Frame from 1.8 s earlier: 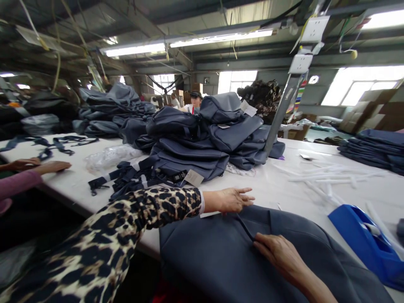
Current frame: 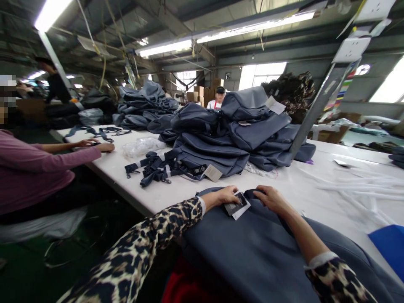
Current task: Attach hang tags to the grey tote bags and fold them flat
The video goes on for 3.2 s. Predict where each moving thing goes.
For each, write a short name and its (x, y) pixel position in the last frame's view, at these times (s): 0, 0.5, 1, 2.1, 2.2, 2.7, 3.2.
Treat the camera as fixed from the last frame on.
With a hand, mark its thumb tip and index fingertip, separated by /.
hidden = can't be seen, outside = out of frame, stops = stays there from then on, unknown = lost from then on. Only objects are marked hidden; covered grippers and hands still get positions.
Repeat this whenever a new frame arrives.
grey tote bag: (271, 251) (268, 248) (267, 248) (269, 251) (272, 255) (275, 260) (278, 268)
paper hang tags: (237, 205) (239, 204) (248, 209) (254, 215) (254, 215) (250, 217) (251, 223)
left hand: (240, 205)/(244, 195) (237, 205)/(245, 193) (256, 194)/(254, 194) (253, 202)/(250, 198) (252, 202)/(249, 199) (251, 203)/(249, 198) (246, 213)/(253, 195)
right hand: (254, 192)/(255, 198) (258, 183)/(257, 186) (256, 182)/(257, 185) (259, 189)/(260, 195) (257, 199)/(264, 208) (253, 209)/(256, 207) (251, 213)/(253, 207)

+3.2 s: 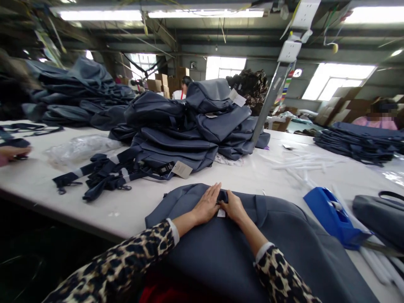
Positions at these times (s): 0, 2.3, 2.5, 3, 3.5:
grey tote bag: (246, 244) (223, 236) (226, 246) (239, 225) (251, 205)
left hand: (218, 203)/(222, 184) (232, 294)/(247, 244) (236, 295)/(250, 241) unknown
right hand: (222, 201)/(223, 196) (263, 302)/(253, 291) outside/(255, 296) (267, 259)/(256, 240) (316, 210)/(304, 199)

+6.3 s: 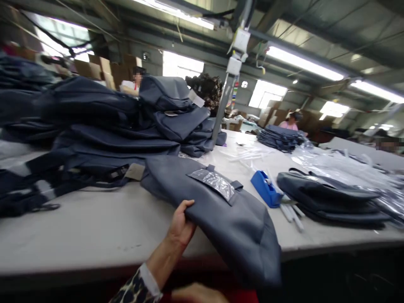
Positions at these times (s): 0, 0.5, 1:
grey tote bag: (207, 200) (211, 176) (242, 154)

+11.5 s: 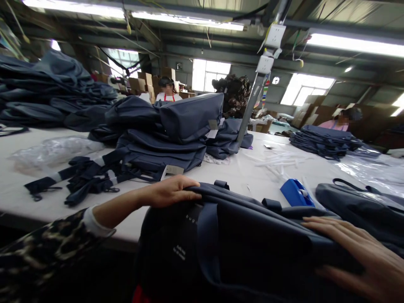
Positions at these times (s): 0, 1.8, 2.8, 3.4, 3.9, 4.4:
grey tote bag: (243, 248) (235, 210) (240, 198) (238, 196) (235, 196) (236, 202)
left hand: (202, 198)/(194, 202) (227, 247)/(247, 213) (205, 203)/(216, 202) (219, 194)/(225, 192) (211, 199)/(213, 195) (199, 209)/(207, 206)

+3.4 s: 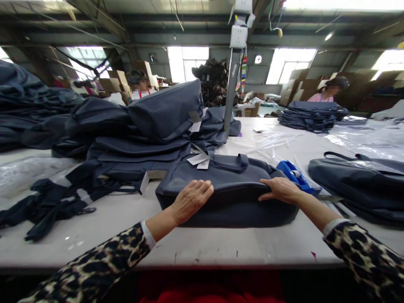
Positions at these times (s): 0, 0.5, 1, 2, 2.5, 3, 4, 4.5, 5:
grey tote bag: (227, 190) (223, 192) (226, 197) (219, 194) (212, 190) (208, 200) (209, 206) (217, 206) (217, 206)
left hand: (206, 193)/(212, 189) (197, 200)/(199, 195) (186, 213)/(196, 208) (203, 221)/(213, 211) (204, 208)/(218, 194) (219, 220)/(231, 214) (216, 237)/(231, 229) (217, 237)/(232, 228) (220, 239)/(234, 230)
right hand: (259, 198)/(262, 187) (267, 206)/(271, 204) (269, 221)/(268, 226) (265, 237)/(264, 222) (253, 208)/(247, 205) (303, 233)/(298, 212) (268, 201)/(273, 205) (288, 191)/(290, 202) (291, 203)/(298, 210)

